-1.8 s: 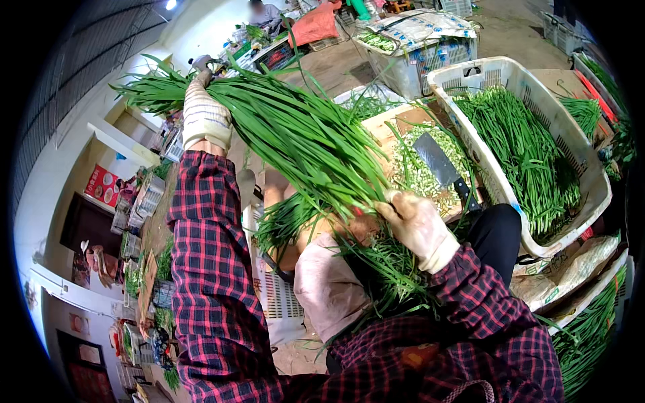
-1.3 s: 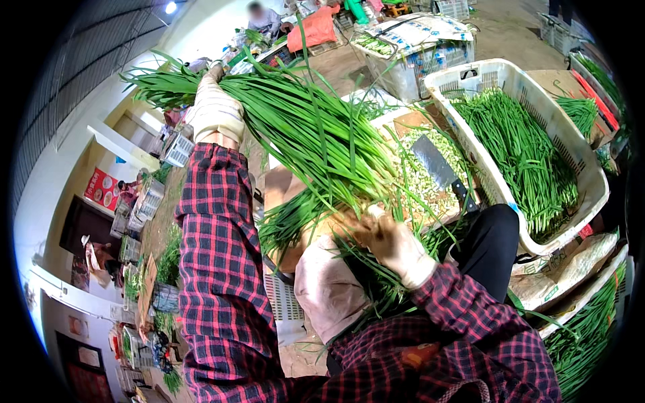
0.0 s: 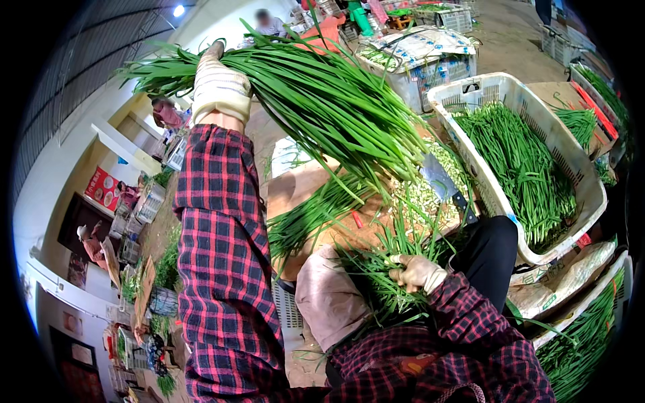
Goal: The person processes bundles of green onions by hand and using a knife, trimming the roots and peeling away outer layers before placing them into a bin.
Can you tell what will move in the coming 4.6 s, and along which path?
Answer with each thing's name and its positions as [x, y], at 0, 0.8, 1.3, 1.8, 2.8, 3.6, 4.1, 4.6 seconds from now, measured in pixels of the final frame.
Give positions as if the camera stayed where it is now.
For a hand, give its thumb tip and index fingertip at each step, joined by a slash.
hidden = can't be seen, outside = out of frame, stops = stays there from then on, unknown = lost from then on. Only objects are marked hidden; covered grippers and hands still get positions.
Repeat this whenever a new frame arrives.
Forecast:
bunch of green onions: [302, 96] [317, 158] [307, 175] [304, 176] [312, 198] [317, 202] [310, 196] [303, 197]
left hand: [210, 43]/[230, 48] [198, 78]/[212, 79] [200, 98]/[213, 99] [190, 119]/[203, 118] [232, 146]/[244, 136] [219, 143]/[229, 136] [234, 151]/[243, 143] [213, 149]/[222, 153]
right hand: [393, 261]/[390, 257] [390, 207]/[382, 194] [395, 261]/[384, 241] [408, 252]/[401, 256] [391, 249]/[391, 240] [394, 267]/[385, 263] [413, 262]/[411, 272] [417, 256]/[417, 249]

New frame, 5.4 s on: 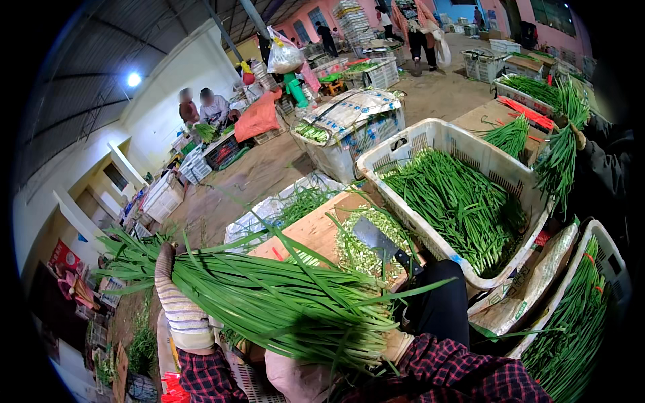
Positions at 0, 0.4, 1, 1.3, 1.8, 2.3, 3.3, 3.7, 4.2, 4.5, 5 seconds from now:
bunch of green onions: [257, 297] [257, 298] [248, 277] [252, 271] [232, 255] [238, 253] [273, 255] [276, 270] [270, 279] [272, 282] [287, 289]
left hand: [165, 247]/[177, 247] [164, 246]/[173, 244] [156, 216]/[167, 211] [167, 210]/[176, 208] [152, 210]/[161, 206] [164, 207]/[176, 203] [206, 202]/[214, 200] [216, 231]/[215, 218] [210, 239]/[218, 236] [212, 240]/[222, 241] [220, 243]/[237, 238]
right hand: [374, 327]/[359, 327] [364, 330]/[347, 329] [358, 333]/[336, 330] [356, 330]/[342, 330] [340, 318]/[338, 308] [319, 285]/[328, 264] [350, 281]/[347, 272] [349, 320]/[348, 317] [369, 346]/[364, 340] [367, 354]/[365, 339] [376, 350]/[375, 342]

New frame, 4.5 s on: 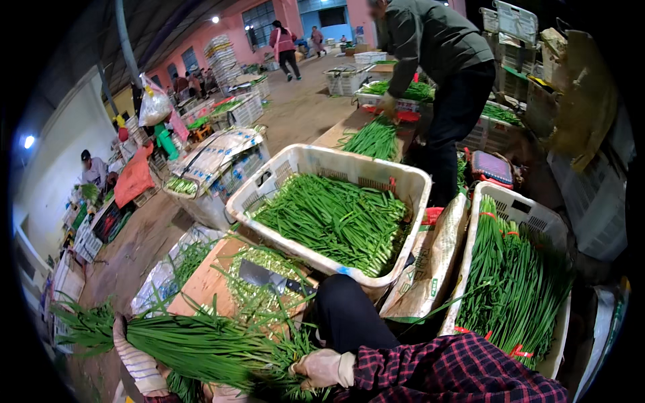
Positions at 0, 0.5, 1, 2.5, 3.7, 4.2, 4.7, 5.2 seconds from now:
bunch of green onions: [183, 346] [198, 348] [196, 344] [195, 397] [137, 327] [148, 350] [142, 350] [146, 347]
left hand: [116, 318]/[125, 316] [122, 318]/[135, 310] [127, 312]/[142, 311] [111, 376]/[118, 359] [50, 290]/[59, 282] [62, 304]/[72, 300] [58, 312]/[67, 306] [62, 319]/[71, 310]
right hand: [305, 383]/[297, 371] [312, 377]/[307, 369] [314, 378]/[310, 369] [261, 337]/[254, 332] [258, 336]/[238, 333] [280, 362]/[267, 357] [254, 352]/[251, 340] [243, 337]/[239, 326]

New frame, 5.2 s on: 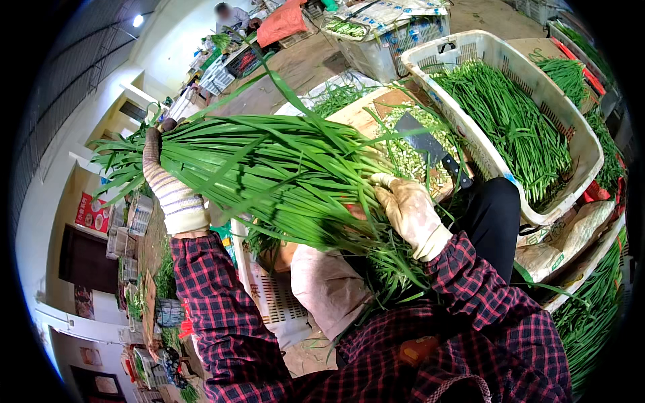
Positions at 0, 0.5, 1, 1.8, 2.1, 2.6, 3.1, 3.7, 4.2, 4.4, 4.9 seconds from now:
bunch of green onions: [257, 169] [255, 184] [245, 186] [268, 190] [266, 191] [255, 193] [223, 200] [266, 224] [247, 214] [220, 203] [221, 191]
left hand: [150, 135]/[167, 124] [147, 147]/[165, 135] [139, 157]/[155, 149] [163, 147]/[175, 142] [163, 149]/[173, 144] [142, 161]/[154, 163] [123, 171]/[136, 170] [132, 154]/[148, 145] [128, 173]/[138, 170] [117, 169]/[128, 160] [125, 155]/[135, 141]
right hand: [379, 193]/[379, 179] [379, 191]/[361, 186] [406, 237]/[415, 238] [374, 197]/[374, 182] [399, 179]/[389, 175] [463, 175]/[451, 171] [420, 257]/[416, 243] [335, 216]/[321, 224] [384, 255]/[373, 261] [398, 251]/[394, 257] [386, 209]/[383, 197]

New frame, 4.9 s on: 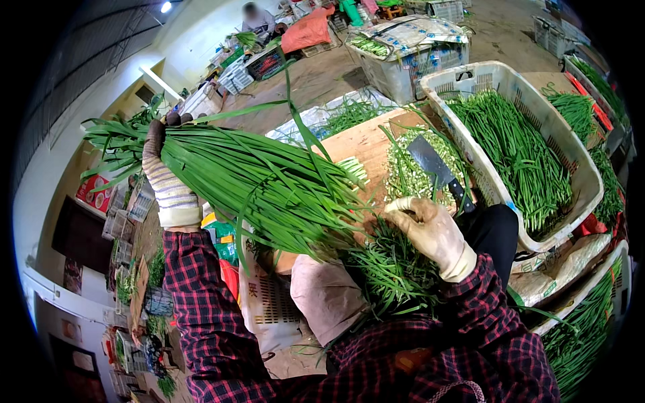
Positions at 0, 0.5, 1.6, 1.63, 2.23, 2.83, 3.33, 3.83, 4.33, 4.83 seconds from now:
bunch of green onions: [242, 181] [244, 182] [266, 192] [265, 192] [243, 196] [252, 201] [250, 198] [239, 197] [247, 198] [258, 215]
left hand: [154, 130]/[167, 118] [147, 131]/[162, 124] [174, 139]/[185, 136] [173, 140]/[184, 138] [152, 153]/[163, 151] [158, 155]/[170, 155] [147, 164]/[159, 158] [141, 164]/[151, 161] [138, 170]/[153, 166] [138, 192]/[148, 181]
right hand: [396, 219]/[394, 209] [412, 256]/[417, 253] [399, 180]/[387, 180] [403, 184]/[392, 184] [363, 228]/[363, 219] [343, 203]/[339, 203] [355, 251]/[348, 229] [371, 231]/[371, 223] [409, 222]/[407, 228] [418, 188]/[407, 191]

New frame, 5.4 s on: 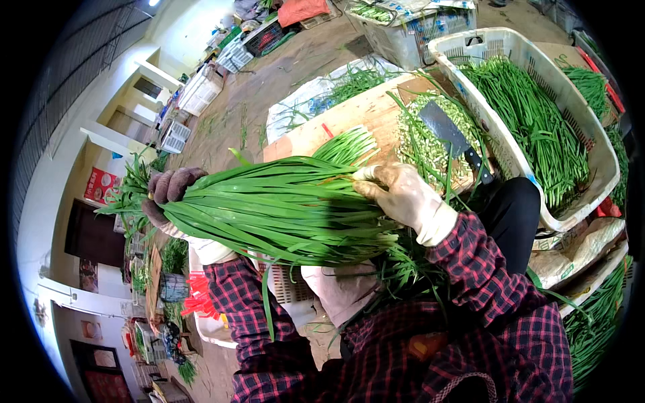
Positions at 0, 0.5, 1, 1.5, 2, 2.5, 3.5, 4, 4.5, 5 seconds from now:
bunch of green onions: [262, 210] [269, 257] [257, 272] [257, 276] [271, 277] [268, 277] [260, 278] [264, 275] stops
left hand: [141, 209]/[151, 195] [184, 258]/[189, 238] [193, 274]/[196, 264] [196, 284]/[198, 277] [197, 291]/[206, 288] [195, 293]/[195, 281] [195, 287]/[193, 271] [202, 270]/[203, 263] [207, 265]/[204, 262] [195, 274]/[195, 256]
right hand: [364, 186]/[366, 178] [347, 196]/[353, 193] [421, 214]/[421, 201] [331, 229]/[332, 221] [380, 190]/[369, 196] [344, 234]/[345, 228] [343, 252]/[351, 239] [341, 242]/[346, 247] [421, 224]/[424, 217] [348, 252]/[340, 246]

